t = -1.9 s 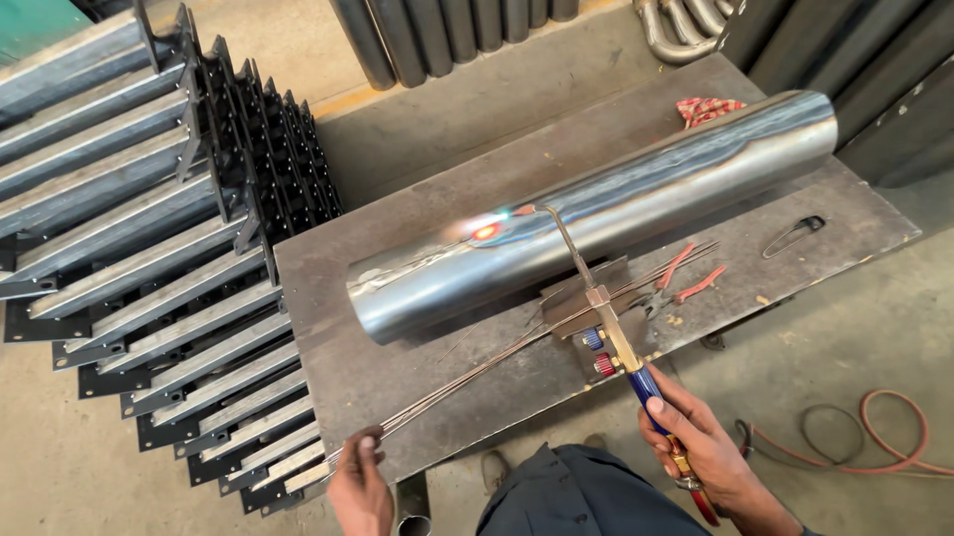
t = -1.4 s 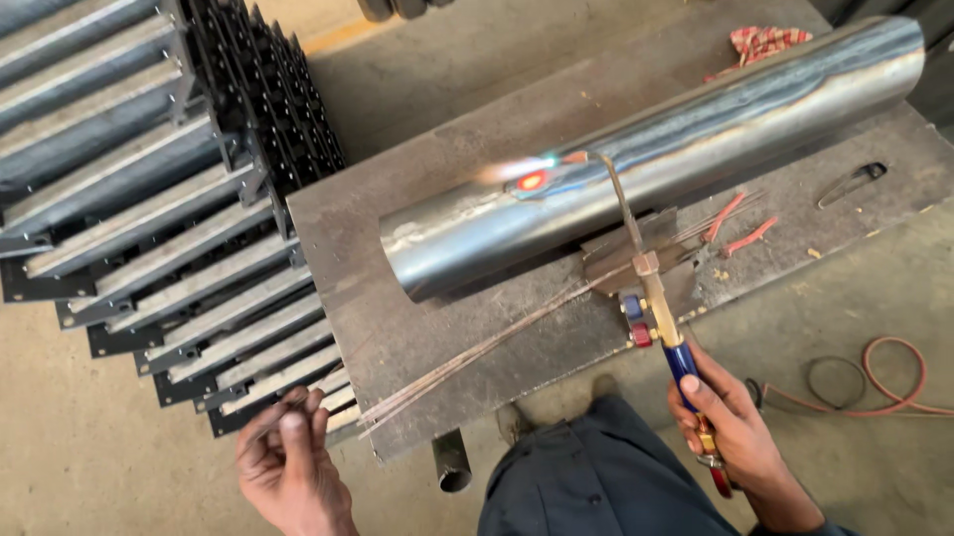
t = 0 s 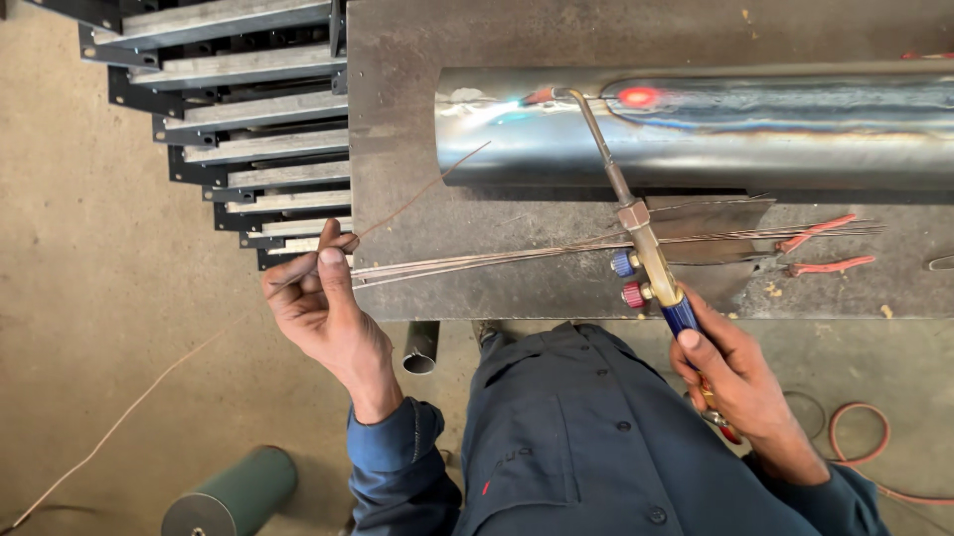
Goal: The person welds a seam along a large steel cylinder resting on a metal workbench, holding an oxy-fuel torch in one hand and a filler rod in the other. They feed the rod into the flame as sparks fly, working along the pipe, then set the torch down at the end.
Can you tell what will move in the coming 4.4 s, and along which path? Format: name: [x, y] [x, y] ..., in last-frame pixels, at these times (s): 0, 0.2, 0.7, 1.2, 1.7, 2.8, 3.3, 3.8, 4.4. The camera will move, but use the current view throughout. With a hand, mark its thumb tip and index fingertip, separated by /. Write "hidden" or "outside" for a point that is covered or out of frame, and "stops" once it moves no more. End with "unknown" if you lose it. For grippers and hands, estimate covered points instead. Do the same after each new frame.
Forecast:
brass oxy-fuel torch with blue handle: [651, 256] [640, 263] [641, 269] [632, 271] [635, 271] [666, 264] [666, 269] [640, 274] [664, 268]
long thin copper-coloured filler rod: [316, 262] [306, 250] [311, 228] [311, 226] [310, 228] [327, 226] [318, 229] [322, 228] [327, 222]
left hand: [330, 250]/[314, 260] [319, 246]/[307, 254] [327, 219]/[314, 230] [326, 216]/[312, 225] [322, 217]/[311, 229] [340, 218]/[327, 231] [328, 223]/[315, 233] [333, 220]/[319, 230] [341, 213]/[328, 225]
right hand: [685, 336]/[670, 285] [675, 344]/[663, 292] [673, 350]/[660, 298] [663, 350]/[652, 298] [666, 351]/[657, 297] [687, 348]/[674, 294] [689, 351]/[675, 300] [672, 355]/[659, 302] [688, 351]/[674, 296]

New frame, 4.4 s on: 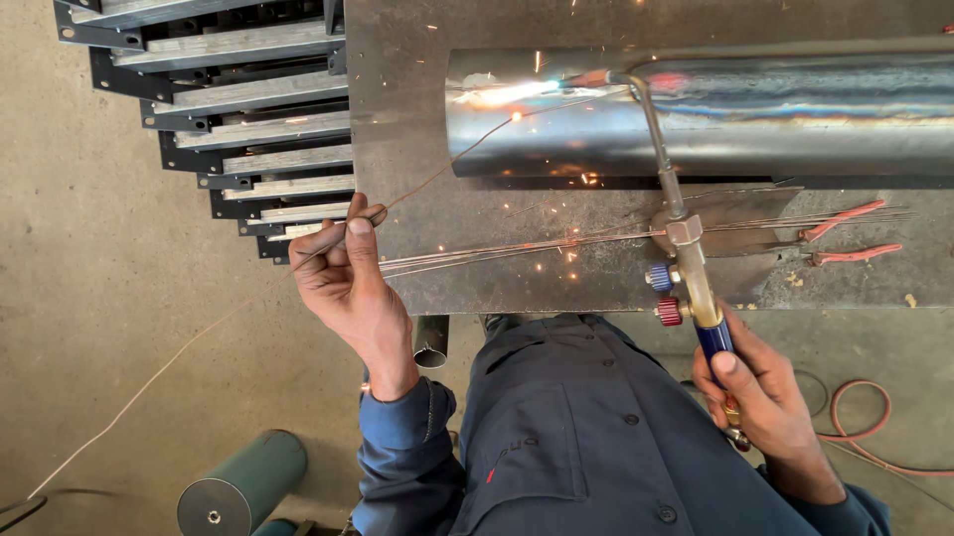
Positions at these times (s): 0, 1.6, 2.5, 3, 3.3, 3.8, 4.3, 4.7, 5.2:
brass oxy-fuel torch with blue handle: [693, 270] [818, 253] hidden hidden hidden [818, 312] [743, 266] [730, 258] [734, 263]
long thin copper-coloured filler rod: [344, 231] [352, 256] [361, 279] [371, 268] [369, 264] [365, 287] [374, 256] [364, 260] [361, 253]
left hand: [359, 222]/[344, 234] [310, 254]/[343, 254] [406, 256]/[418, 248] [401, 251]/[418, 230] [416, 245]/[411, 215] [404, 255]/[397, 236] [385, 253]/[373, 254] [385, 252]/[372, 260] [383, 246]/[371, 250]
right hand: [719, 357]/[701, 298] [826, 349]/[811, 291] unknown

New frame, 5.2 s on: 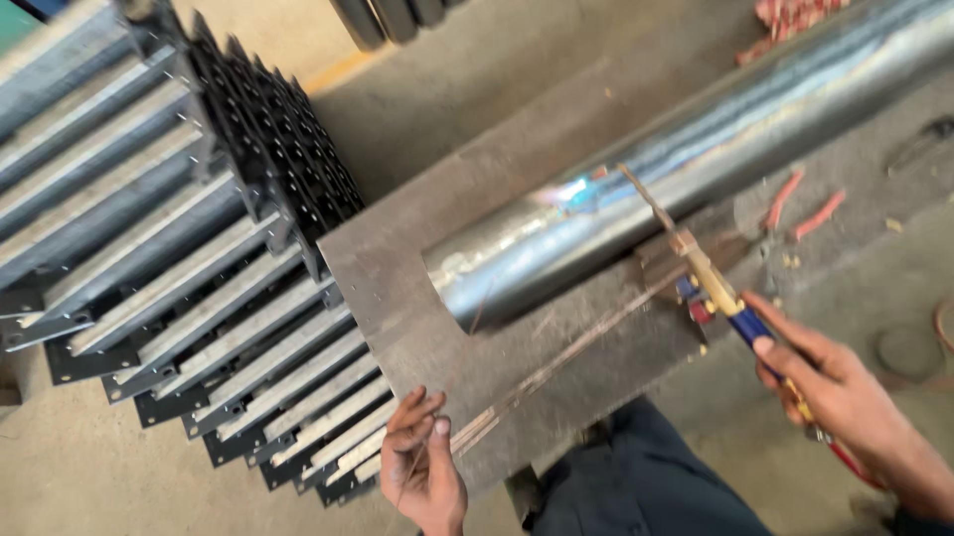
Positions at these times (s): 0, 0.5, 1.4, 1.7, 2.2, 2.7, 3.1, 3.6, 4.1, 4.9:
left hand: [438, 419]/[430, 427] [433, 434]/[421, 451] [430, 432]/[418, 461] [431, 435]/[420, 464] [432, 435]/[421, 463] [434, 438]/[420, 463] [432, 438]/[417, 465] [438, 435]/[424, 462] stops

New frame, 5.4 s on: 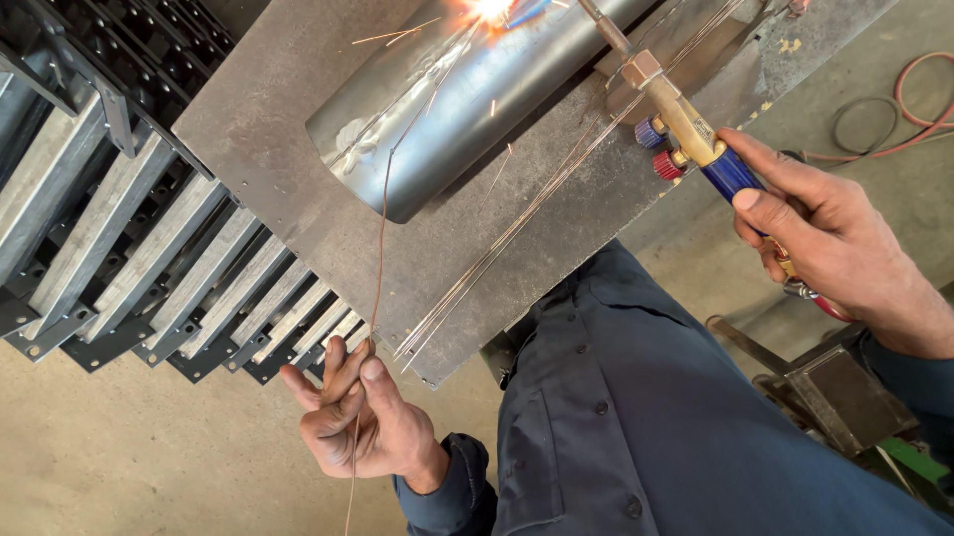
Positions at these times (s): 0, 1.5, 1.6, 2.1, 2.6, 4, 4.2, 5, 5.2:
long thin copper-coloured filler rod: [367, 365] [370, 357] [370, 357] [369, 354] [370, 353] [372, 347] stops
left hand: [365, 362]/[355, 397] [368, 352]/[360, 386] [369, 352]/[360, 386] [368, 349]/[361, 383] [369, 347]/[362, 382] [372, 339]/[365, 375] [372, 340]/[365, 374] [379, 333]/[370, 370] [378, 333]/[370, 370]

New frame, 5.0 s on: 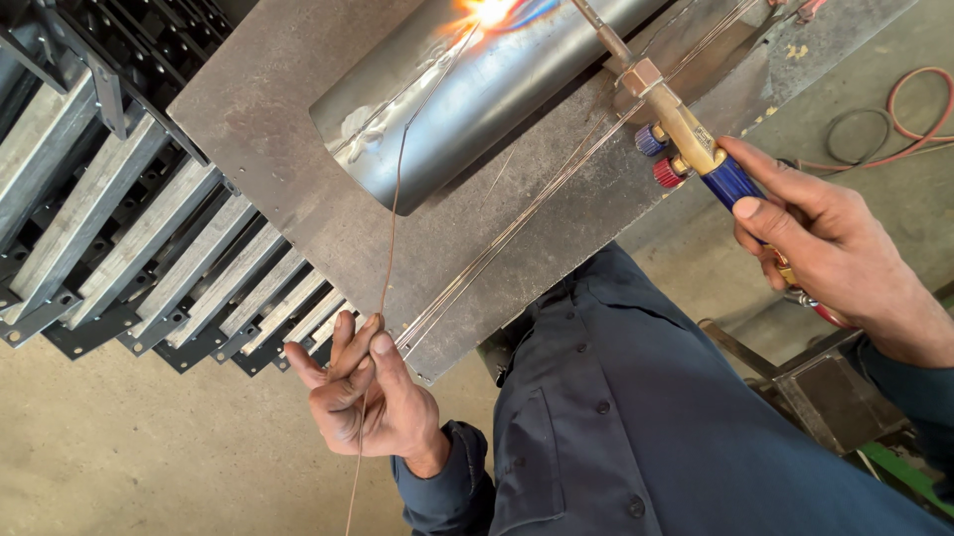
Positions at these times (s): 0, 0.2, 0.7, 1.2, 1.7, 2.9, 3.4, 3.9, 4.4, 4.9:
long thin copper-coloured filler rod: [374, 342] [373, 345] [373, 341] [376, 333] [375, 334] [380, 327] stops
left hand: [377, 336]/[367, 374] [376, 336]/[366, 374] [375, 334]/[365, 372] [379, 327]/[369, 364] [379, 326]/[367, 365] [384, 322]/[373, 361] stops

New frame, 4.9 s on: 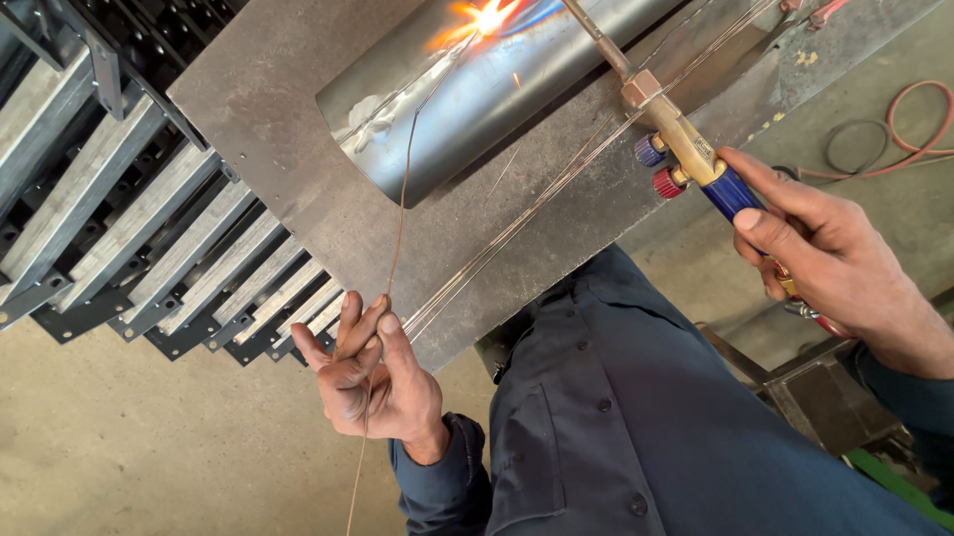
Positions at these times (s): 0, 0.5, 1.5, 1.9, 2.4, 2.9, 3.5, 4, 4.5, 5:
left hand: [384, 316]/[376, 358] [389, 313]/[380, 354] [387, 308]/[379, 351] [388, 313]/[380, 356] [386, 313]/[378, 355] [386, 313]/[377, 356] [389, 308]/[380, 347] [389, 310]/[380, 349] [392, 312]/[383, 349] [388, 303]/[378, 328]
right hand: [744, 224]/[724, 161] [749, 222]/[729, 160] [740, 225]/[719, 160] [738, 227]/[716, 165] [736, 229]/[714, 164] [731, 231]/[709, 167] [735, 232]/[715, 167] [733, 232]/[711, 169] [739, 237]/[716, 174] [723, 231]/[702, 172]

